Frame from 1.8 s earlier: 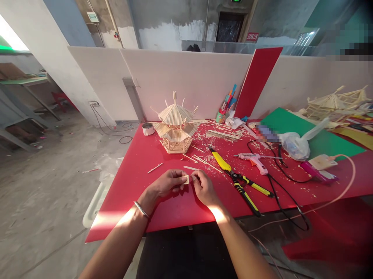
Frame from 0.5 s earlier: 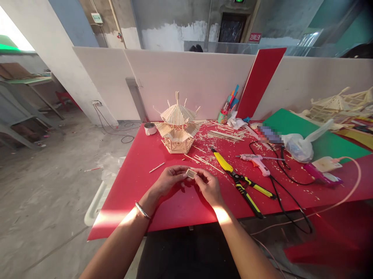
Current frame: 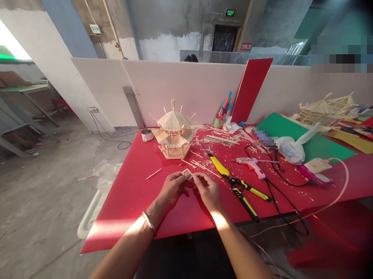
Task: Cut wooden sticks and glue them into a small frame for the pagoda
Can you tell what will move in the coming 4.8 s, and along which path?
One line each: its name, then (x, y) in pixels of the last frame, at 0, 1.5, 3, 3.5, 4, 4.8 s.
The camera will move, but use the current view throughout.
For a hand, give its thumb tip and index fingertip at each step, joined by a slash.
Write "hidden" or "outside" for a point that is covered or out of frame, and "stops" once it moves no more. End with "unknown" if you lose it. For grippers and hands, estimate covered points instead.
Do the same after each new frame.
right hand: (195, 177)/(193, 177) (191, 176)/(189, 174) (194, 176)/(190, 171) stops

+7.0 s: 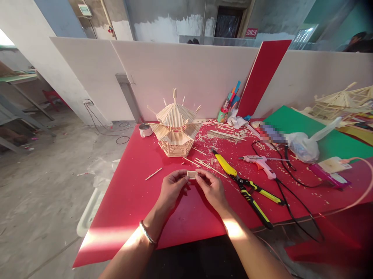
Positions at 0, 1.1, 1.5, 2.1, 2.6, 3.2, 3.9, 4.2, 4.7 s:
small wooden stick frame: (192, 175) (191, 177) (192, 175) (192, 175) (191, 175) (186, 174) (185, 175) (186, 176) (183, 173)
yellow and black cutting pliers: (244, 185) (244, 185) (244, 185) (244, 185) (244, 185) (244, 185) (236, 192) (233, 196) (207, 183)
right hand: (197, 176)/(195, 171) (196, 177)/(194, 177) (198, 175)/(196, 177) (196, 176)/(194, 175) (195, 177)/(192, 175) (207, 183)/(204, 179) unknown

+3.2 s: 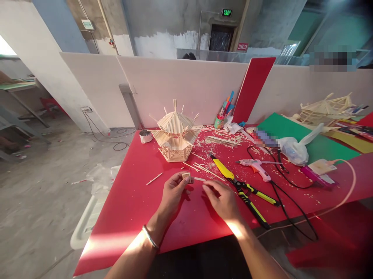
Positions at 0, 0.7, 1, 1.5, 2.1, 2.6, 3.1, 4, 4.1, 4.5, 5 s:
small wooden stick frame: (186, 177) (186, 178) (186, 179) (184, 177) (182, 175) (182, 177) (183, 178) (187, 179) (184, 176) (183, 177) (190, 184)
yellow and black cutting pliers: (241, 188) (234, 195) (231, 197) (207, 187) (207, 191) (197, 190) (198, 191) (202, 191) (206, 190) (225, 194) (234, 191)
left hand: (191, 177)/(190, 179) (191, 177)/(189, 180) (192, 178)/(189, 180) (191, 177)/(189, 179) (185, 176)/(187, 173) (185, 178)/(190, 175) (187, 178)/(191, 176) (190, 179)/(192, 179) (189, 177)/(189, 177) (190, 177)/(189, 180) (196, 185)/(195, 189)

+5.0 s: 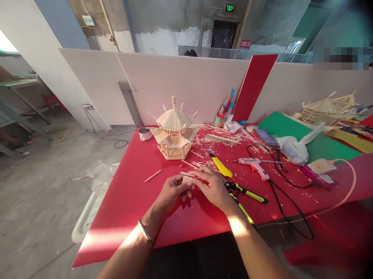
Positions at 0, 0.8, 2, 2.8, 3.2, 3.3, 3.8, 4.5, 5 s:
small wooden stick frame: (187, 181) (188, 183) (184, 171) (179, 155) (175, 161) (176, 164) (180, 188) (180, 192) (180, 192)
left hand: (193, 182)/(192, 187) (194, 183)/(191, 190) (181, 172)/(181, 169) (163, 152)/(161, 150) (174, 160)/(173, 161) (177, 165)/(175, 166) (178, 190)/(179, 191) unknown
right hand: (194, 178)/(187, 173) (194, 177)/(193, 182) (186, 168)/(183, 166) (182, 155)/(181, 153) (180, 159)/(178, 158) (180, 164)/(177, 163) (186, 189)/(182, 190) unknown

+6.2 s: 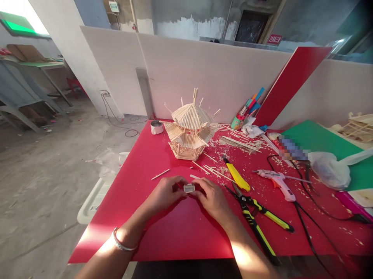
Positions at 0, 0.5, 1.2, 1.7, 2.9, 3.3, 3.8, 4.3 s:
small wooden stick frame: (189, 188) (190, 183) (190, 182) (189, 182) (191, 175) (194, 177) stops
pink hot glue gun: (277, 180) (277, 180) (277, 180) (277, 180) (303, 177) (230, 192) (221, 189) (221, 190)
left hand: (188, 194)/(188, 190) (190, 184)/(188, 184) (190, 182)/(188, 184) (190, 183)/(189, 183) (197, 178)/(193, 187) (197, 182)/(193, 193) stops
right hand: (193, 191)/(190, 185) (194, 187)/(191, 178) (194, 186)/(191, 178) (193, 186)/(191, 178) (290, 185)/(291, 181) (229, 202)/(225, 191) (218, 199)/(216, 190) (218, 199)/(217, 189)

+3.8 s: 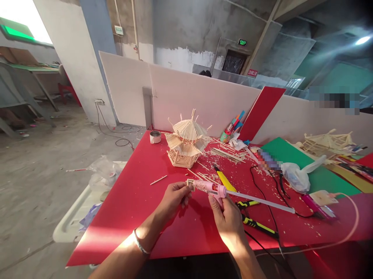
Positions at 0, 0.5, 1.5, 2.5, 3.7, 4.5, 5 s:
right hand: (211, 198)/(210, 193) (211, 199)/(210, 192) (211, 200)/(209, 193) (211, 199)/(214, 191) (209, 197)/(216, 192) (209, 200)/(214, 186) (210, 200)/(215, 190)

